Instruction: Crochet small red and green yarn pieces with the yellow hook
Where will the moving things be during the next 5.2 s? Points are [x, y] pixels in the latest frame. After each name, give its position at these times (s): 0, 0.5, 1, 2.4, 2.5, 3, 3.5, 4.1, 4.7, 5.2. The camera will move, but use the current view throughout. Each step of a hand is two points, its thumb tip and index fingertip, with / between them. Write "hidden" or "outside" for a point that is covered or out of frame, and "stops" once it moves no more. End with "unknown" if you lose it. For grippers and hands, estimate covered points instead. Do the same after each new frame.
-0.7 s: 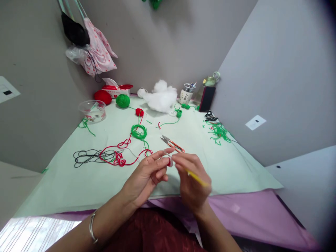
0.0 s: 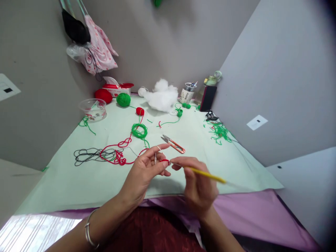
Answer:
yellow crochet hook: [206, 174] [209, 161] [211, 169] [198, 196] [186, 198] [185, 190] [205, 156] [193, 190] [208, 168] [206, 156]
right hand: [183, 166]/[174, 161] [190, 159]/[181, 160] [188, 162]/[178, 159] [179, 173]/[169, 168] [178, 171]/[168, 167] [176, 164]/[170, 159] [189, 154]/[180, 155] [178, 168]/[169, 163] [184, 162]/[176, 158] [193, 157]/[181, 159]

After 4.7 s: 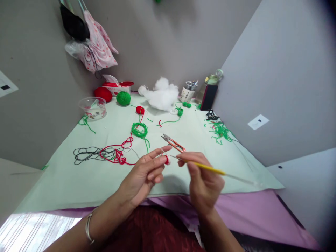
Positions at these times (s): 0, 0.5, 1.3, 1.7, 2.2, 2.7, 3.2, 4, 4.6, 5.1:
yellow crochet hook: [209, 168] [207, 156] [192, 182] [201, 166] [204, 180] [206, 167] [201, 165] [200, 158] [192, 196] [199, 179]
left hand: [172, 157]/[173, 149] [173, 161]/[173, 148] [176, 159]/[173, 146] [174, 158]/[173, 146] [174, 160]/[170, 142] [175, 160]/[173, 146] [173, 159]/[172, 146] [177, 164]/[176, 148] [174, 161]/[169, 144] [178, 161]/[174, 148]
right hand: [185, 161]/[177, 157] [194, 156]/[182, 158] [175, 165]/[168, 159] [184, 158]/[176, 157] [181, 166]/[172, 161] [183, 160]/[175, 158] [184, 158]/[175, 159] [185, 158]/[178, 157] [174, 173]/[167, 165] [175, 165]/[169, 160]

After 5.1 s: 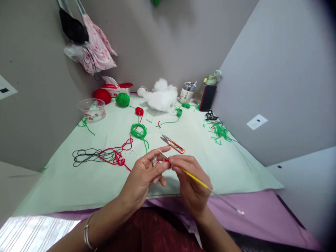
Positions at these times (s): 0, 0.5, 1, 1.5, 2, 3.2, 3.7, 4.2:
yellow crochet hook: [197, 180] [201, 165] [209, 171] [201, 164] [204, 160] [186, 189] [201, 163] [199, 154]
left hand: [176, 162]/[173, 149] [171, 160]/[170, 147] [172, 160]/[169, 147] [172, 160]/[172, 147] [170, 158]/[170, 146] [174, 161]/[172, 149] [173, 161]/[172, 149] [170, 162]/[173, 151]
right hand: [173, 166]/[166, 161] [181, 159]/[174, 159] [184, 164]/[174, 161] [183, 159]/[175, 159] [185, 158]/[177, 158] [173, 167]/[166, 161] [180, 159]/[173, 159] [188, 154]/[181, 158]

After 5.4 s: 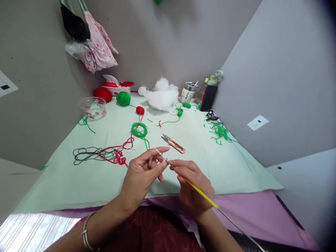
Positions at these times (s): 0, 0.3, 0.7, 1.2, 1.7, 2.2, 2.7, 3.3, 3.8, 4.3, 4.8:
yellow crochet hook: [204, 195] [203, 197] [202, 180] [214, 169] [207, 190] [192, 204] [212, 171] [207, 170] [201, 158] [209, 164] [215, 176]
left hand: [170, 161]/[170, 150] [170, 163]/[170, 150] [170, 160]/[169, 149] [169, 158]/[169, 149] [168, 160]/[167, 151] [172, 158]/[168, 145] [171, 160]/[170, 146] [176, 162]/[173, 143] [176, 166]/[176, 149] [172, 161]/[172, 148] [171, 160]/[170, 150]
right hand: [181, 174]/[171, 171] [177, 174]/[169, 170] [180, 166]/[172, 164] [191, 163]/[181, 160] [181, 173]/[172, 169] [170, 174]/[165, 167] [188, 165]/[181, 163] [183, 164]/[177, 163] [193, 156]/[186, 157] [191, 160]/[182, 161] [191, 167]/[181, 166]

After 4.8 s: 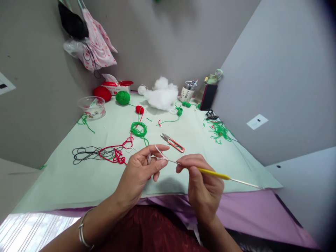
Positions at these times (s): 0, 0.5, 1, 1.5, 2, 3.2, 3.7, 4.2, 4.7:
yellow crochet hook: [214, 174] [220, 176] [221, 177] [220, 178] [212, 202] [216, 174] [192, 214] [211, 165] [212, 161]
small red and white crochet piece: [164, 161] [167, 163] [167, 163] [167, 164] [170, 164] [169, 163] [165, 163] [171, 165] [167, 161]
left hand: [170, 159]/[169, 149] [174, 161]/[173, 148] [173, 162]/[172, 148] [172, 162]/[171, 147] [174, 167]/[167, 139] [172, 161]/[167, 143] [169, 162]/[164, 145] [174, 161]/[172, 142] [173, 158]/[173, 146]
right hand: [190, 166]/[180, 165] [196, 167]/[186, 166] [196, 167]/[185, 166] [194, 169]/[182, 167] [183, 176]/[175, 170] [189, 166]/[179, 166] [173, 178]/[164, 171] [189, 161]/[181, 163] [189, 158]/[180, 158]

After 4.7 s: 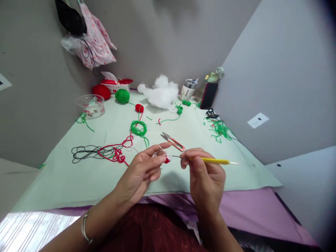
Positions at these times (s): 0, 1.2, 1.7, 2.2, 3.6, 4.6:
yellow crochet hook: [213, 160] [279, 175] [243, 167] [207, 155] [194, 146] [205, 154]
small red and white crochet piece: [167, 160] [288, 192] [241, 208] [203, 180] [190, 164] [184, 167]
coil of green yarn: [138, 127] [138, 127] [138, 127] [137, 123] hidden [128, 112]
white yarn strand: [161, 148] [234, 178] [178, 187] [172, 185] [162, 180] [162, 180]
left hand: [173, 156]/[173, 145] [108, 131]/[118, 129] [145, 150]/[148, 153] [154, 142]/[157, 142] unknown
right hand: [190, 157]/[180, 156] [281, 167]/[296, 181] [242, 192]/[242, 201] [203, 160]/[196, 166] [188, 147]/[184, 153] [189, 153]/[181, 154]

